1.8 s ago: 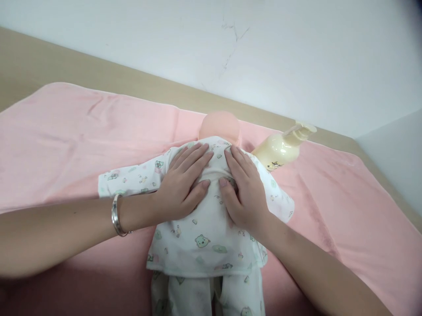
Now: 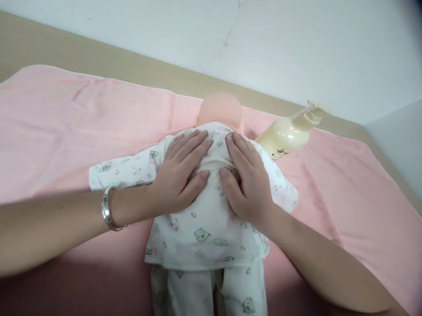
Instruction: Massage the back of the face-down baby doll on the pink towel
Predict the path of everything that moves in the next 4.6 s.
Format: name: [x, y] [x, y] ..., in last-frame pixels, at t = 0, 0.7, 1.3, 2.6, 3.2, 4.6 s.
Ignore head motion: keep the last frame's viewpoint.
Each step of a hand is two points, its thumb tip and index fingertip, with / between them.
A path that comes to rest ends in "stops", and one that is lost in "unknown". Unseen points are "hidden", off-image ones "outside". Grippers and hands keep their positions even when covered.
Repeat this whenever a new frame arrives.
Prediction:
right hand: [223, 169]/[225, 140] [222, 168]/[225, 138] [221, 168]/[224, 138] [216, 177]/[224, 148] [214, 183]/[217, 151] [215, 172]/[217, 139]

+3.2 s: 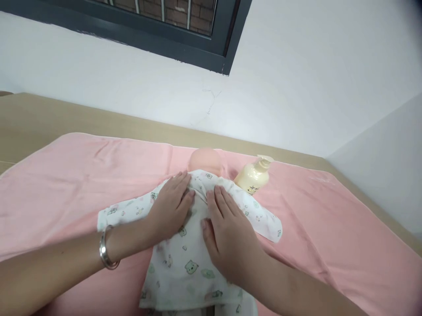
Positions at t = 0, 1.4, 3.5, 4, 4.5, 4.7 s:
baby doll in white patterned pajamas: [199, 248] [201, 249] hidden [201, 242] [201, 238] [201, 237]
left hand: [192, 192]/[192, 177] [193, 210]/[201, 184] unknown
right hand: [204, 218]/[206, 191] [205, 209]/[205, 182] unknown

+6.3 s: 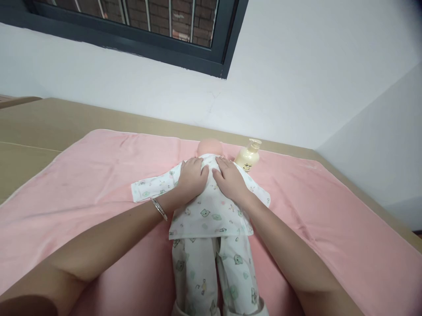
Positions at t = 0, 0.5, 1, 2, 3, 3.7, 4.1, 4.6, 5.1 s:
right hand: [214, 169]/[214, 159] [213, 169]/[213, 159] [213, 168]/[214, 162] [212, 175]/[217, 162] [210, 175]/[208, 162] [211, 171]/[208, 160] [210, 174]/[208, 161] [225, 169]/[220, 159] [228, 169]/[220, 162]

